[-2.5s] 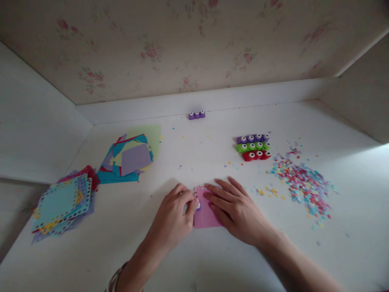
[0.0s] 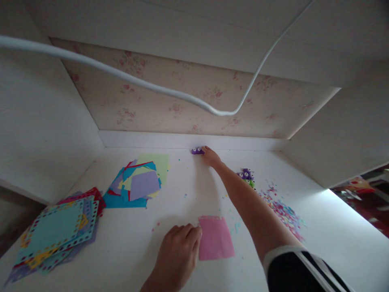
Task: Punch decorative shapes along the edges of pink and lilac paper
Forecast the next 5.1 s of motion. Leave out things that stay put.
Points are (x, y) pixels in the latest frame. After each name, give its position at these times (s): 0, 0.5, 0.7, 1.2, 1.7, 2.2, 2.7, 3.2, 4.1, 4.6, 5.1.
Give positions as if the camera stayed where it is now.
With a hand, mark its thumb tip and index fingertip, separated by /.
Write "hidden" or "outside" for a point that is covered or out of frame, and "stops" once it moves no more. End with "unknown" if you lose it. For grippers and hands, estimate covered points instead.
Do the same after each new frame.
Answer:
pink paper square: (215, 237) (215, 237) (215, 237) (217, 234) (227, 222) (224, 224) (222, 227) (217, 229) stops
purple craft punch: (203, 151) (196, 184) (194, 211) (195, 216) (203, 223) (203, 225) (206, 228) stops
left hand: (195, 236)/(202, 238) (186, 221)/(191, 217) (190, 225)/(191, 208) (196, 221)/(198, 212) (201, 230)/(202, 220) (201, 232)/(203, 220) (204, 233)/(207, 222) (204, 236)/(207, 225) (201, 234)/(205, 225) (200, 235)/(205, 225) (208, 226)/(208, 226)
right hand: (198, 155)/(199, 151) (197, 186)/(196, 175) (199, 217)/(192, 202) (223, 233)/(218, 224) (231, 218)/(230, 201) (227, 223)/(226, 204) (224, 225)/(224, 206) (224, 236)/(218, 218) stops

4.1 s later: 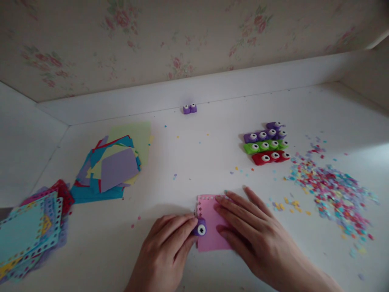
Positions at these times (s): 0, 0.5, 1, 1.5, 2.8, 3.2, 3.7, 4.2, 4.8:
purple craft punch: (199, 228) (199, 228) (200, 228) (200, 230) (233, 179) (266, 124) (265, 127) stops
purple craft punch: (193, 108) (193, 108) (193, 108) (193, 108) (193, 108) (193, 108) (193, 108) (193, 108) (196, 145)
left hand: (193, 234)/(199, 221) (192, 234)/(199, 221) (201, 227)/(203, 221) (200, 222)/(200, 232) (186, 254)/(186, 228) (180, 246)/(187, 232) (176, 242)/(184, 231) (174, 238)/(185, 237) (165, 229)/(175, 226)
right hand: (226, 231)/(213, 209) (227, 231)/(214, 207) (228, 232)/(215, 208) (226, 238)/(215, 213) (239, 182)/(234, 176) (267, 120)/(265, 121) (266, 109)/(262, 111) (188, 118)/(189, 109) (194, 150)/(189, 141)

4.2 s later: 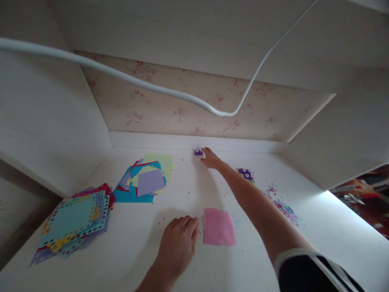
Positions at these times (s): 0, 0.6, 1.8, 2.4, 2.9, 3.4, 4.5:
pink paper square: (218, 226) (218, 226) (225, 218) (224, 220) (224, 221) (223, 223) (218, 229)
purple craft punch: (201, 152) (203, 175) (199, 221) (200, 224) (201, 224) (202, 227) (208, 235)
left hand: (195, 225)/(200, 227) (190, 217)/(195, 218) (200, 226)/(203, 214) (201, 225)/(204, 216) (203, 225)/(206, 216) (203, 228)/(207, 218) (208, 232)/(209, 226)
right hand: (200, 157)/(201, 152) (205, 176)/(202, 170) (228, 219)/(226, 204) (226, 221)/(225, 207) (227, 221)/(224, 207) (225, 224)/(224, 208) (222, 232)/(214, 215)

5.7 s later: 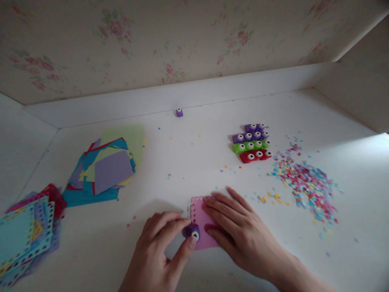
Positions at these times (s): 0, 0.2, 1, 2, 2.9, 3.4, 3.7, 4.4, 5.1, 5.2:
purple craft punch: (193, 233) (192, 232) (166, 226) (231, 158) (243, 130) stops
purple craft punch: (179, 113) (179, 113) (179, 113) (179, 113) (179, 113) (179, 113) (168, 161) (175, 218) (179, 225) (179, 227)
left hand: (190, 237)/(191, 223) (193, 233)/(195, 227) (165, 226)/(169, 221) (161, 263)/(163, 235) (163, 245)/(172, 231) (153, 241)/(170, 229) (154, 237)/(166, 227) (174, 232)/(175, 219) (176, 239)/(178, 227) (177, 240)/(180, 228)
right hand: (211, 228)/(202, 209) (211, 228)/(202, 210) (211, 236)/(203, 214) (235, 159)/(230, 156) (234, 111)/(236, 110) (167, 119)/(169, 113) (165, 167)/(156, 154) (217, 233)/(212, 208) (208, 224)/(213, 182) (208, 225)/(213, 182)

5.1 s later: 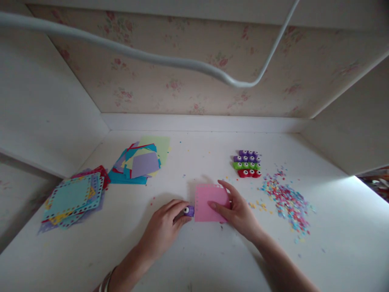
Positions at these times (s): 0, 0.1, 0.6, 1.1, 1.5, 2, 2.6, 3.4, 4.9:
pink paper square: (212, 204) (212, 204) (213, 206) (213, 206) (213, 205) (211, 206) (207, 211) stops
purple craft punch: (188, 211) (189, 212) (191, 214) (190, 213) (190, 213) (189, 213) (192, 218) stops
left hand: (188, 215)/(191, 207) (188, 216)/(192, 207) (191, 217)/(194, 209) (190, 217)/(193, 208) (189, 217)/(192, 207) (189, 219)/(192, 208) (191, 225)/(194, 212) (190, 221)/(194, 214) (191, 221)/(193, 208)
right hand: (213, 203)/(217, 182) (212, 204)/(217, 182) (213, 206)/(217, 184) (212, 206)/(216, 186) (213, 205)/(218, 184) (211, 206)/(216, 187) (213, 217)/(208, 201) (212, 219)/(203, 206) (211, 219)/(202, 206)

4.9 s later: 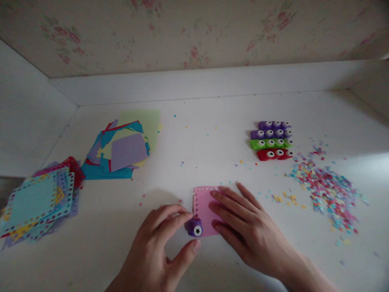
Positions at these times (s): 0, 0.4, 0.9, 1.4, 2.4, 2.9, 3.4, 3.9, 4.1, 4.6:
purple craft punch: (195, 228) (194, 228) (187, 231) (173, 235) (261, 122) (263, 127) (265, 134) stops
left hand: (193, 237)/(194, 216) (197, 224)/(198, 229) (189, 225)/(190, 228) (171, 238)/(178, 227) (171, 224)/(175, 206) (172, 218)/(180, 205) (180, 218)/(179, 226) (181, 214)/(178, 221) stops
right hand: (221, 224)/(208, 208) (220, 227)/(210, 210) (219, 236)/(210, 217) (221, 254)/(207, 230) (262, 120)/(261, 121) (263, 111)/(262, 109) (222, 214)/(237, 232) (230, 199)/(243, 217) (228, 199)/(242, 216) (227, 197)/(242, 213)

